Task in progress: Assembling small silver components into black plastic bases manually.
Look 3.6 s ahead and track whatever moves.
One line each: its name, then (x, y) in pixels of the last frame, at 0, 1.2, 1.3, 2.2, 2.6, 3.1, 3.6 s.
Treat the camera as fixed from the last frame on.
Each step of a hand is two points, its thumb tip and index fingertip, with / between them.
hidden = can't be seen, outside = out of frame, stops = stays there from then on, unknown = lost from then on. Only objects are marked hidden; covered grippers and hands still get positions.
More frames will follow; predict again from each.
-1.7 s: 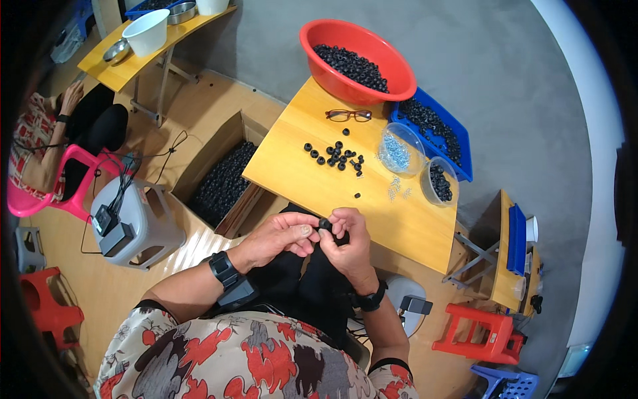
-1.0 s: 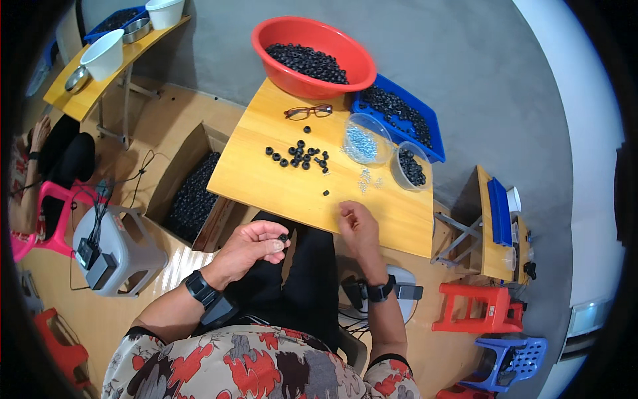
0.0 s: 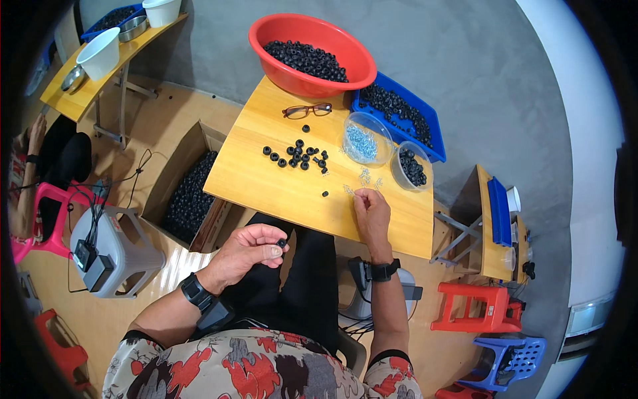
small silver spring: hidden hidden hidden (295, 231) (290, 240) stops
right hand: (358, 197)/(360, 193) (329, 171)/(330, 168) (329, 173)/(330, 168) (304, 231)/(301, 225) (294, 243)/(294, 236) stops

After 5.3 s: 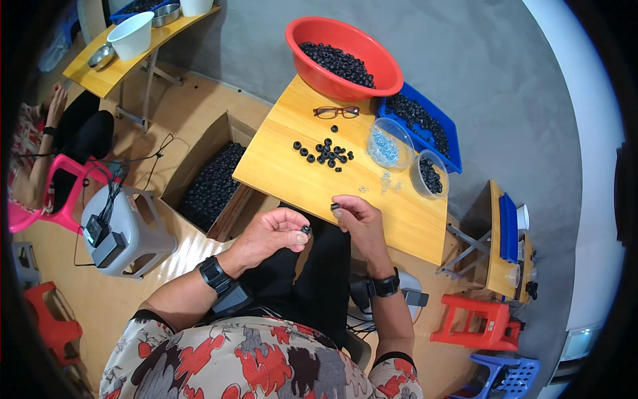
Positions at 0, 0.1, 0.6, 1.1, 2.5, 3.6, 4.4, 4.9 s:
black plastic base: (305, 229) (305, 229) (308, 232) (309, 231) (309, 238) (309, 238) (313, 235) (317, 237)
small black plastic cap: (335, 206) (331, 210) (329, 218) (327, 226) (315, 238) hidden hidden (319, 239)
left hand: (303, 235)/(308, 226) (303, 234)/(308, 225) (305, 237)/(311, 229) (305, 235)/(310, 226) (307, 244)/(313, 233) (307, 242)/(313, 236) (304, 232)/(312, 233) (306, 235)/(316, 239)
right hand: (337, 210)/(335, 201) (332, 215)/(331, 204) (311, 241)/(306, 229) (333, 231)/(328, 220) (320, 233)/(313, 230) (317, 237)/(313, 232) (300, 250)/(324, 233) (312, 243)/(332, 239)

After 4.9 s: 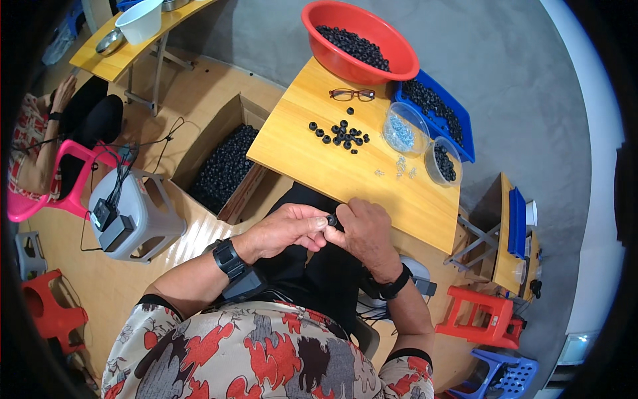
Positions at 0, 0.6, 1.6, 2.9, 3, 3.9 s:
black plastic base: (332, 219) (331, 222) (440, 149) hidden hidden hidden
small black plastic cap: (335, 220) hidden (442, 151) hidden hidden hidden
black plastic base: hidden hidden hidden (336, 188) (331, 196) (323, 209)
left hand: (321, 217)/(331, 221) (324, 221)/(331, 228) (315, 215)/(323, 220) (313, 205)/(321, 200) (314, 203)/(323, 197) (314, 205)/(325, 206)
right hand: (326, 225)/(347, 221) (323, 227)/(343, 226) (442, 154)/(447, 153) (337, 199)/(341, 183) (332, 205)/(336, 188) (321, 219)/(322, 201)

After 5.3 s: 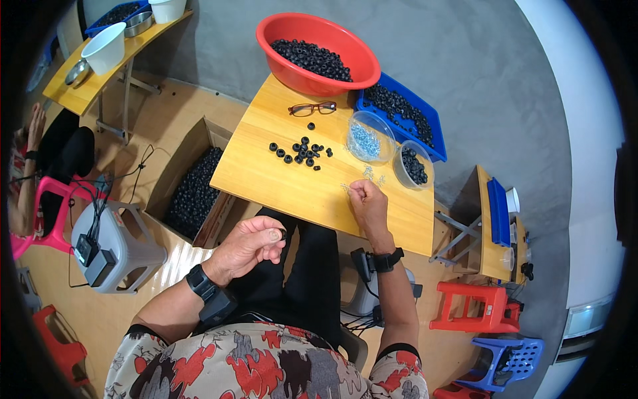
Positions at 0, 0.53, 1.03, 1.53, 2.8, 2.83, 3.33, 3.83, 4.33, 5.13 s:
small black plastic cap: (316, 168) (316, 168) (316, 168) (316, 168) (318, 171) (316, 171) (299, 218) (286, 235) (284, 238) hidden
small silver spring: (347, 188) (293, 229) (288, 235) (289, 236) (290, 232) (289, 232) (288, 229) hidden hidden hidden
left hand: (275, 233)/(282, 231) (279, 231)/(288, 228) (280, 231)/(290, 231) (279, 232)/(292, 231) (280, 233)/(289, 230) (279, 233)/(289, 230) (278, 229)/(288, 225) (283, 234)/(293, 229) (283, 235)/(293, 230) (283, 231)/(296, 233)
right hand: (352, 191)/(354, 189) (303, 232)/(303, 223) (298, 237)/(295, 231) (297, 240)/(294, 230) (322, 175)/(323, 167) (322, 177)/(322, 169) (308, 221)/(305, 209) (301, 236)/(301, 226) (298, 238)/(295, 227) (291, 245)/(291, 228)

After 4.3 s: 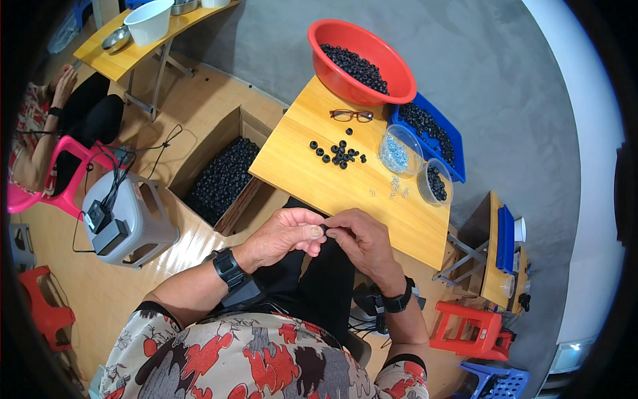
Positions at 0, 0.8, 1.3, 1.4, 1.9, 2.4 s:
right hand: (331, 232)/(331, 222) (324, 239)/(327, 223) (313, 239)/(334, 225) (313, 240)/(333, 226) (319, 240)/(339, 233) (317, 241)/(336, 238)

